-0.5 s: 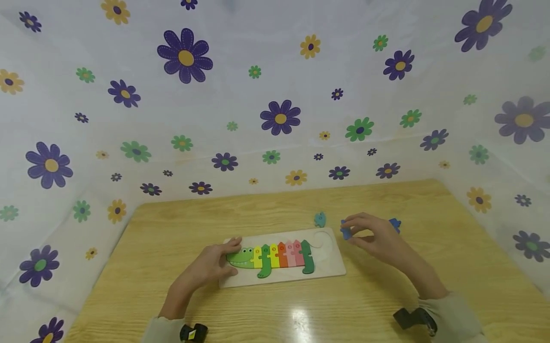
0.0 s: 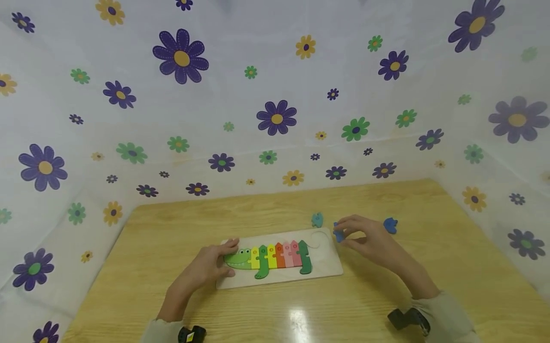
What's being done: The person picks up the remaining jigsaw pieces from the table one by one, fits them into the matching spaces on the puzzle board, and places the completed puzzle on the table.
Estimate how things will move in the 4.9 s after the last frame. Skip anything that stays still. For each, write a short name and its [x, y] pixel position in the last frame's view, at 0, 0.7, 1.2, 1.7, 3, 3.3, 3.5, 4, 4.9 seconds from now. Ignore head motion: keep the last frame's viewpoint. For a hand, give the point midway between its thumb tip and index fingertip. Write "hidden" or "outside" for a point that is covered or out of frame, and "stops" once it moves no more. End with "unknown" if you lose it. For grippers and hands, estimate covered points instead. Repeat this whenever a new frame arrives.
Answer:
blue crocodile body puzzle piece: [339, 233] [332, 237] [328, 237] [323, 240] [315, 248] [314, 249] [314, 251] stops
right hand: [338, 235] [332, 238] [327, 239] [322, 241] [315, 250] [315, 252] stops

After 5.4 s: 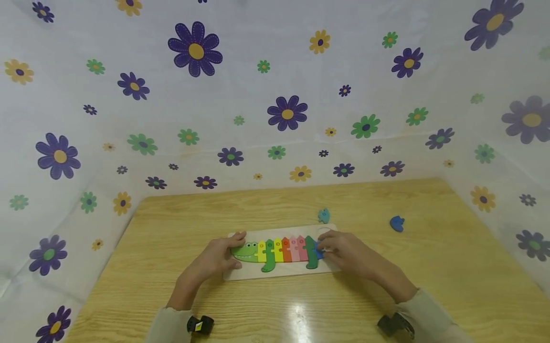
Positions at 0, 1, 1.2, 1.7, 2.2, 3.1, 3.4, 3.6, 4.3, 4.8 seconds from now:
teal puzzle piece: [324, 216] [324, 216] [324, 216] [324, 216] [325, 218] [336, 216] [338, 216] [341, 215] [347, 216] [352, 216]
right hand: [321, 249] [326, 228] [326, 225] [323, 222] [323, 219] [331, 217] [333, 216] [335, 217] [342, 218] [347, 217]

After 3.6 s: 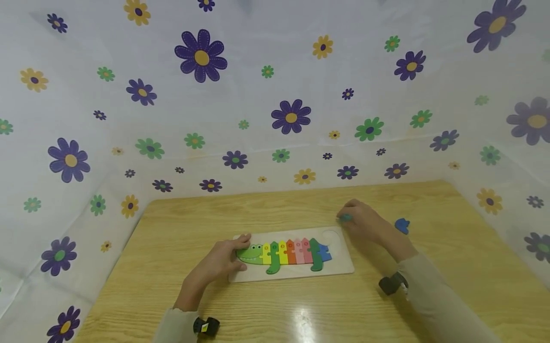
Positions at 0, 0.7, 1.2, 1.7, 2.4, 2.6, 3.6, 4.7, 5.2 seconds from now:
teal puzzle piece: [345, 217] [352, 218] [356, 218] [360, 218] [355, 224] [354, 226] [347, 235] [343, 240] [340, 241]
right hand: [339, 219] [346, 220] [351, 219] [354, 221] [351, 226] [351, 227] [344, 239] [339, 243] [336, 244]

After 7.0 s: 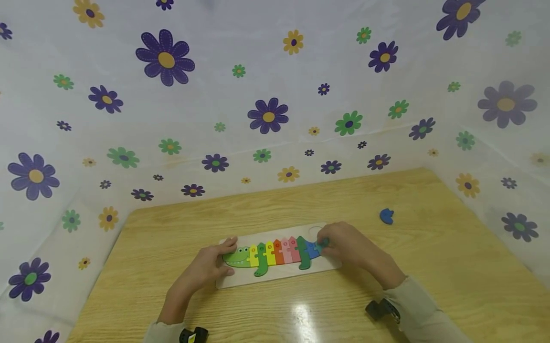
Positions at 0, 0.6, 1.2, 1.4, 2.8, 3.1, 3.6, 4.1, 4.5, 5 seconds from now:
right hand: [321, 246] [321, 247] [323, 239] [327, 234] [356, 214] [363, 211] [373, 209] [382, 211] [385, 214] [387, 220]

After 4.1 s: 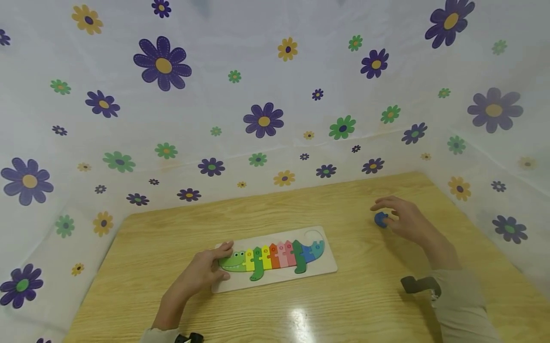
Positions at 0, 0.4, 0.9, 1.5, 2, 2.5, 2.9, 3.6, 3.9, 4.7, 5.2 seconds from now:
dark blue tail-tip puzzle piece: [381, 220] [381, 220] [383, 222] [386, 222] [382, 226] [381, 225] [382, 223] [376, 219] [371, 215] [360, 212] [354, 212]
right hand: [377, 214] [379, 217] [382, 223] [375, 223] [374, 222] [373, 227] [375, 227] [368, 219] [365, 217] [355, 214] [349, 214]

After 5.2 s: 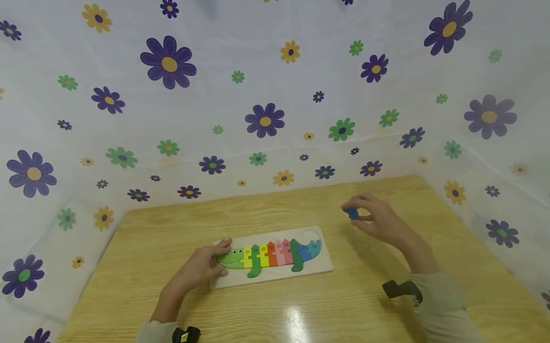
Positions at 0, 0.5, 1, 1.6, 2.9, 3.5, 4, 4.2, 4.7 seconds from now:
dark blue tail-tip puzzle piece: [352, 212] [348, 214] [342, 217] [336, 218] [325, 221] [320, 226] [314, 229] stops
right hand: [347, 215] [344, 217] [338, 219] [331, 220] [320, 223] [316, 227] [313, 231] stops

